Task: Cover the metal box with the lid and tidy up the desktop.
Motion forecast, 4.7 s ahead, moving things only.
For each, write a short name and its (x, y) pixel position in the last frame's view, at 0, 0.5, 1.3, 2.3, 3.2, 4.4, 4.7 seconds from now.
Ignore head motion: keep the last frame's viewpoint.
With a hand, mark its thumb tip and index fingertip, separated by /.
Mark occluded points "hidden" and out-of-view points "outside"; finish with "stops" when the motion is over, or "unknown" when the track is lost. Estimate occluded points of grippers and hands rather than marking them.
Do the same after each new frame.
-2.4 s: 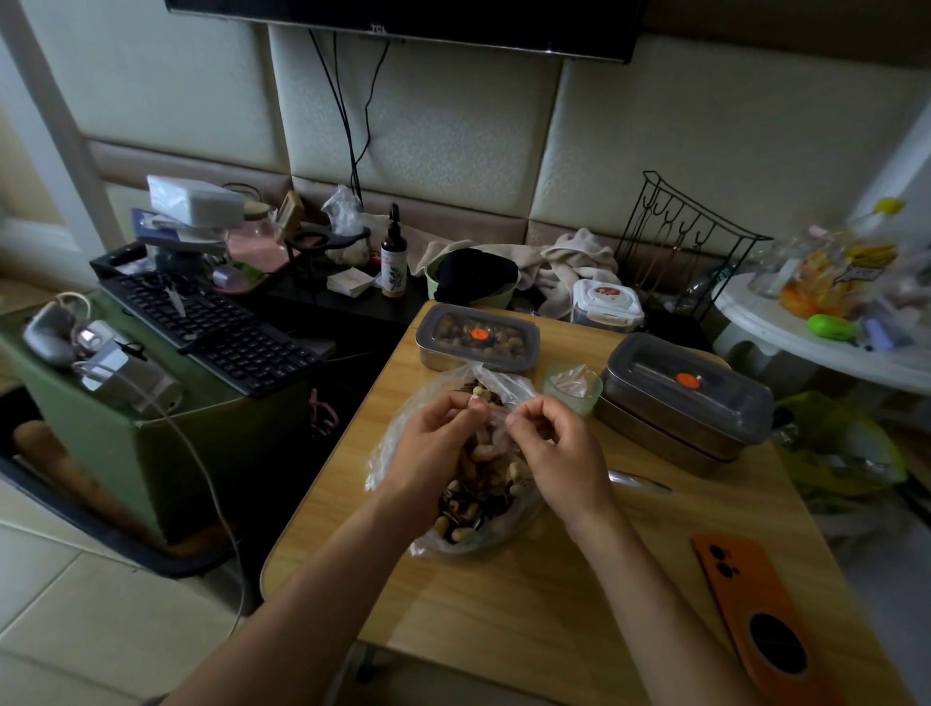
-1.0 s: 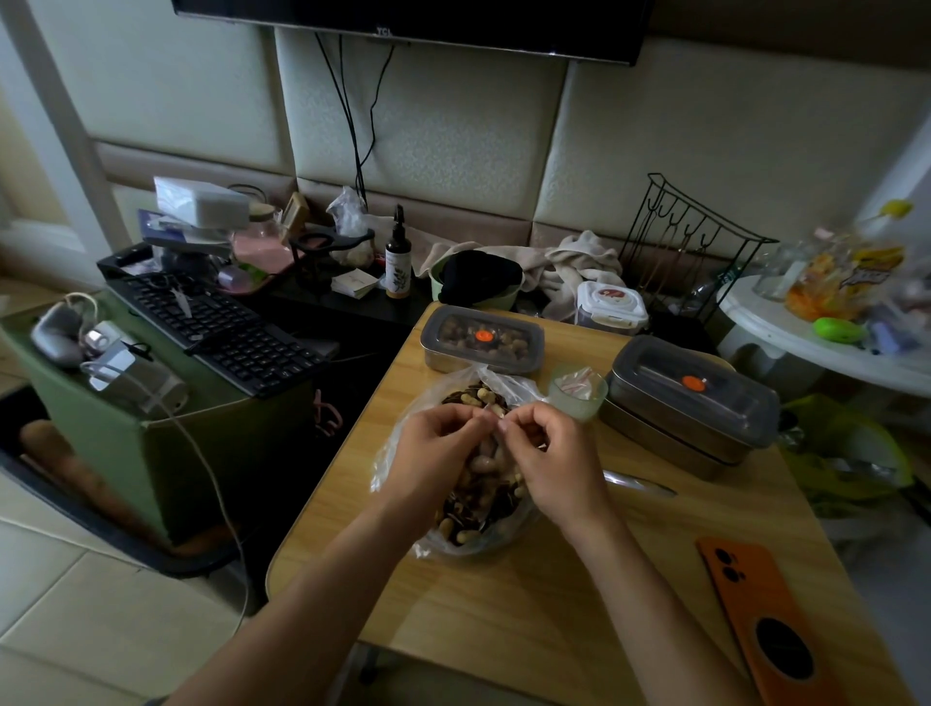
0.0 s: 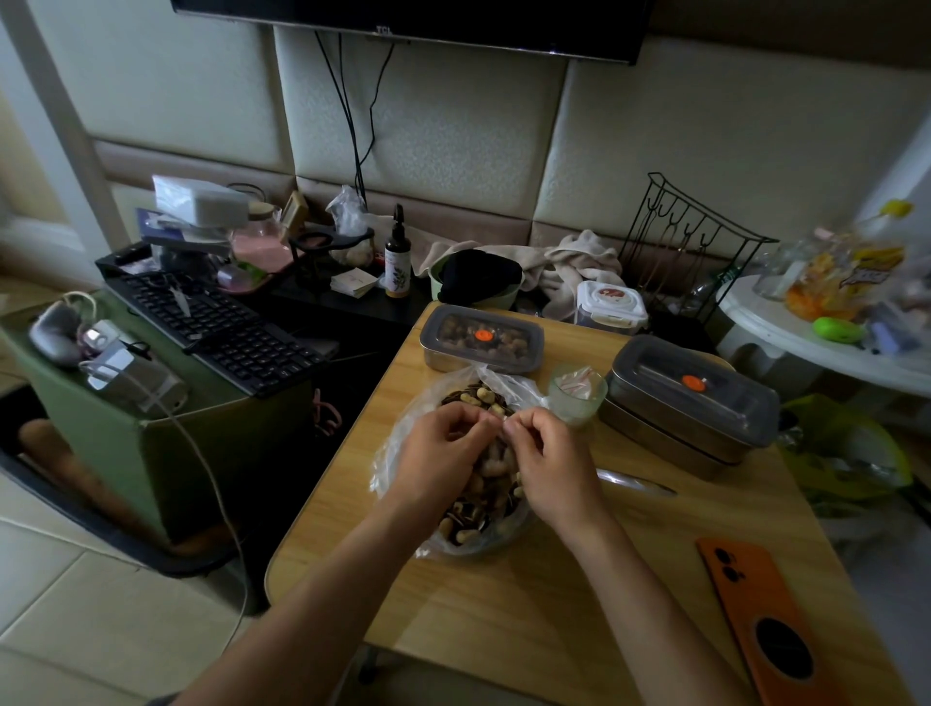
small clear zip bag filled with nuts: (495, 461) (498, 462) (493, 460) (494, 462) (510, 460) (546, 502) (538, 518)
rectangular metal box: (685, 413) (685, 413) (685, 413) (685, 413) (685, 413) (700, 417) (702, 468)
gray translucent lid with orange valve: (694, 384) (694, 384) (694, 384) (694, 384) (694, 384) (709, 391) (705, 435)
left hand: (494, 411)/(499, 424) (499, 414)/(508, 429) (489, 409)/(494, 421) (501, 415)/(505, 422) (512, 412)/(512, 429) (550, 445)/(550, 463) (541, 456)/(542, 494)
right hand: (506, 417)/(502, 432) (510, 417)/(508, 425) (500, 415)/(497, 427) (509, 422)/(505, 428) (536, 420)/(536, 425) (764, 436)/(755, 448) (788, 493)/(786, 511)

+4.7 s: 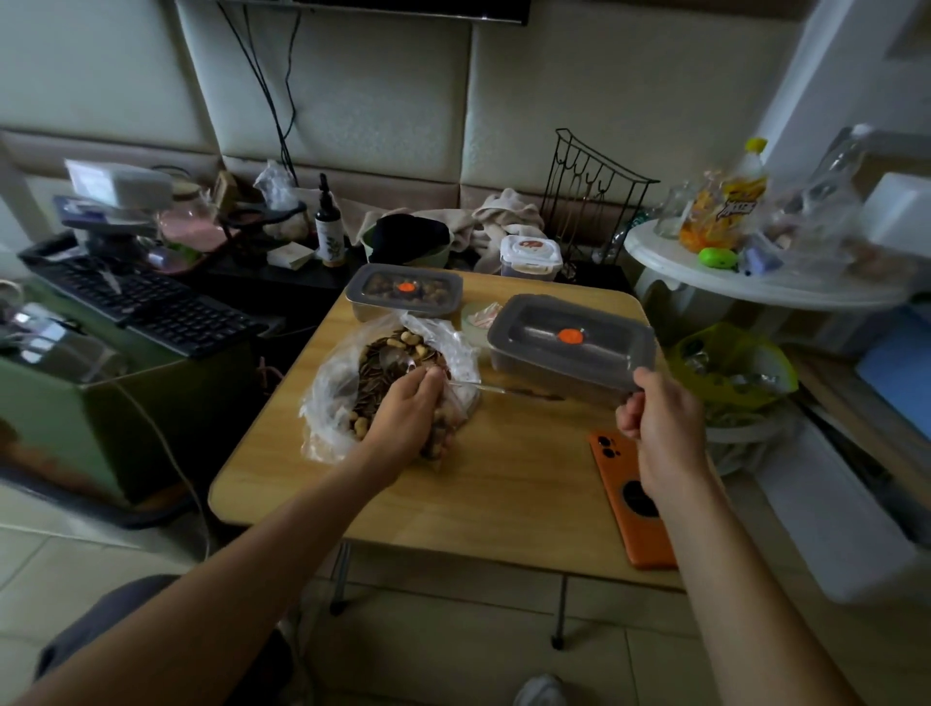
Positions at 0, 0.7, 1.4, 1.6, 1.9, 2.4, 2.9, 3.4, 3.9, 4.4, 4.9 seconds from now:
small clear zip bag filled with nuts: (442, 422) hidden hidden hidden hidden (464, 444) (498, 441) (493, 455) (492, 453) (479, 443) (473, 441)
rectangular metal box: (567, 362) (517, 479) (514, 475) (514, 470) (515, 473) (522, 469) stops
gray translucent lid with orange valve: (570, 336) (520, 459) (521, 453) (521, 450) (521, 447) (583, 340) stops
left hand: (440, 369)/(447, 404) (454, 429)/(433, 444) (458, 426)/(451, 394) (456, 426)/(451, 393) (450, 421)/(450, 405) (486, 397)/(487, 394) (511, 396)/(514, 389) (485, 394)/(495, 357) (492, 463)/(483, 417) (458, 432)/(464, 391) (455, 421)/(466, 386)
right hand: (635, 376)/(631, 387) (598, 488)/(601, 509) (568, 412)/(607, 415) (566, 409)/(603, 410) (589, 403)/(596, 408) (656, 370)/(655, 364) (618, 361)/(637, 362) (502, 424)/(491, 415) (485, 487)/(493, 430) (468, 460)/(481, 413) (465, 459)/(470, 438)

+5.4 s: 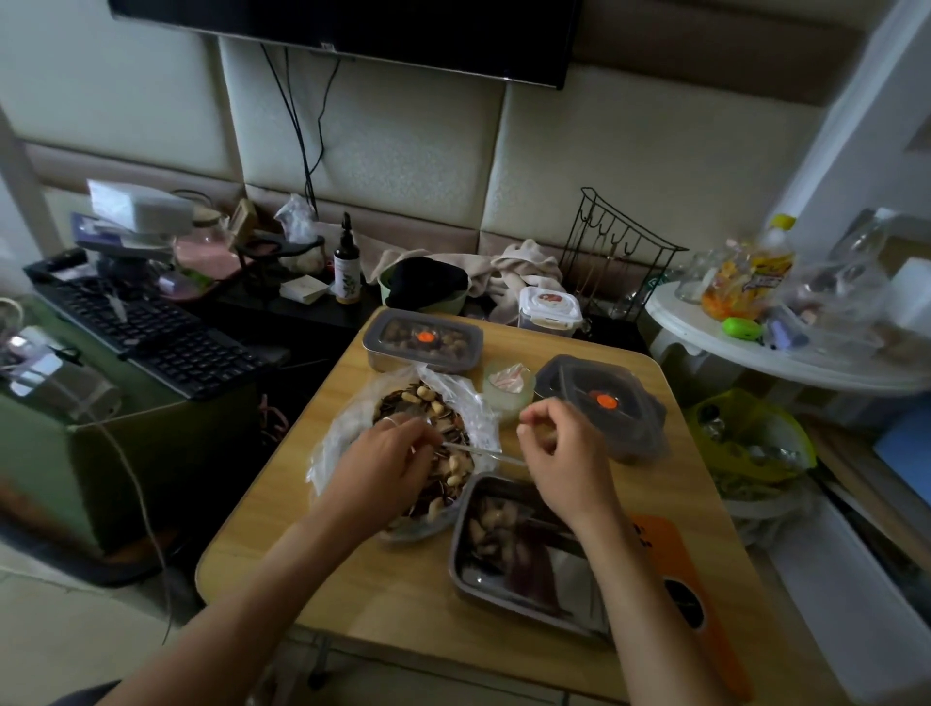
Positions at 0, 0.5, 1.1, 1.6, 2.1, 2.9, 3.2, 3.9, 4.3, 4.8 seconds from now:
empty small clear zip bag: hidden (508, 377) (507, 378) (505, 375) (501, 377) (419, 406) (429, 420) (423, 427) (426, 418) (424, 427)
left hand: (431, 440)/(442, 439) (411, 413)/(429, 413) (424, 424)/(440, 425) (398, 420)/(382, 398) (402, 409)/(413, 400) (415, 399)/(414, 419) (407, 392)/(418, 427) (391, 401)/(368, 395) (428, 409)/(426, 429) (417, 419)/(413, 440)
right hand: (523, 425)/(523, 423) (511, 375)/(518, 361) (518, 361)/(516, 356) (523, 358)/(522, 357) (527, 382)/(521, 376) (414, 422)/(416, 428) (461, 397)/(437, 412) (456, 414)/(449, 425) (426, 421)/(422, 425) (417, 429)/(423, 421)

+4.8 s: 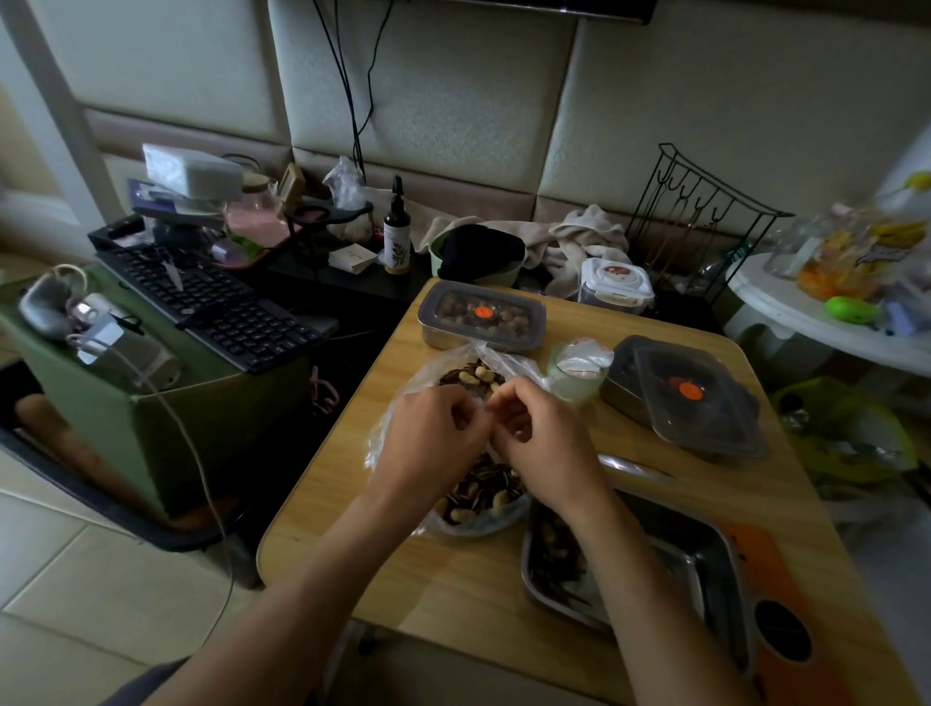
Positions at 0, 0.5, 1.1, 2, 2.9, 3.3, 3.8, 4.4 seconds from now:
empty small clear zip bag: (490, 415) (500, 417) (491, 425) (500, 425) (484, 427) (476, 420) (479, 441) (470, 455)
long metal spoon: (621, 464) (621, 464) (621, 464) (621, 464) (621, 464) (621, 464) (621, 464) (567, 453)
left hand: (482, 405)/(478, 428) (514, 447)/(501, 364) (489, 428)/(491, 403) (497, 428)/(491, 410) (496, 428)/(487, 405) (498, 425)/(480, 402) (511, 461)/(483, 426) (484, 474)/(481, 434)
right hand: (483, 417)/(490, 408) (513, 400)/(497, 402) (502, 404)/(485, 409) (494, 414)/(493, 419) (493, 422)/(475, 424) (486, 431)/(480, 421) (492, 460)/(478, 423) (590, 450)/(586, 454)

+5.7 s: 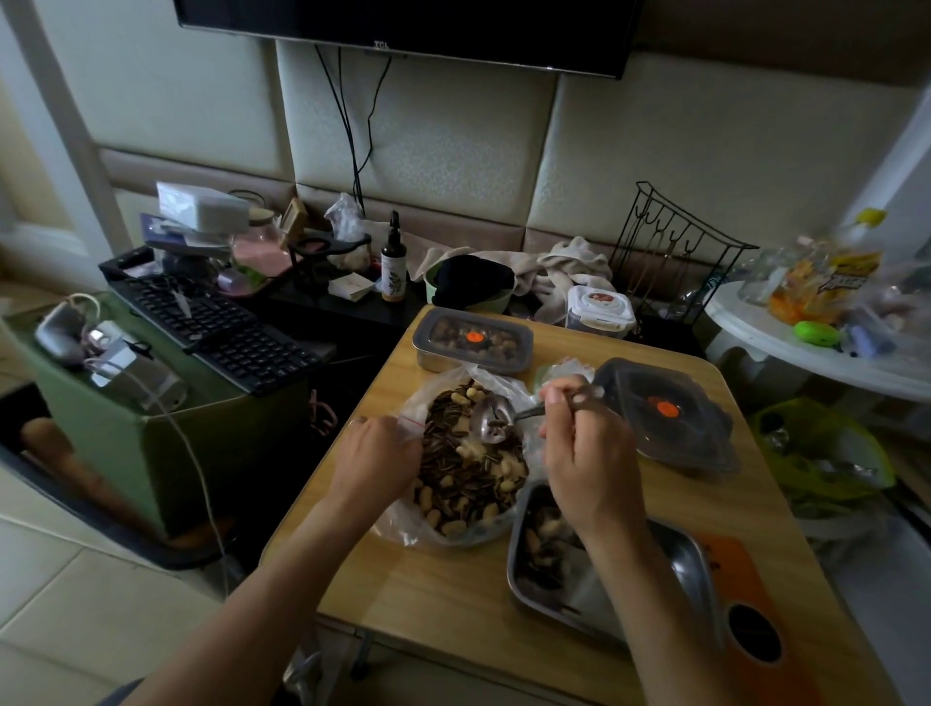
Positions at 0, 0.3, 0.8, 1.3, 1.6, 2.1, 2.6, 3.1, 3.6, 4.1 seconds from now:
empty small clear zip bag: (409, 432) (412, 413) (405, 420) (394, 481) (402, 446) (394, 411) (463, 410) (432, 420) (459, 434) (470, 431)
long metal spoon: (529, 412) (508, 421) (517, 423) (495, 440) (494, 438) (542, 438) (548, 433) (562, 417) (592, 411) (585, 411)
left hand: (405, 434)/(401, 462) (404, 423)/(395, 454) (407, 422)/(403, 413) (404, 475)/(405, 504) (402, 456)/(412, 476) (392, 421)/(390, 420) (471, 413)/(463, 406) (461, 439)/(416, 413) (462, 439)/(443, 415) (488, 459)/(454, 434)
right hand: (562, 387)/(543, 405) (521, 403)/(515, 423) (547, 399)/(528, 414) (532, 401)/(514, 420) (525, 405)/(506, 425) (591, 402)/(559, 425) (590, 398)/(558, 420) (622, 386)/(585, 403) (651, 380)/(612, 396) (644, 378)/(603, 396)

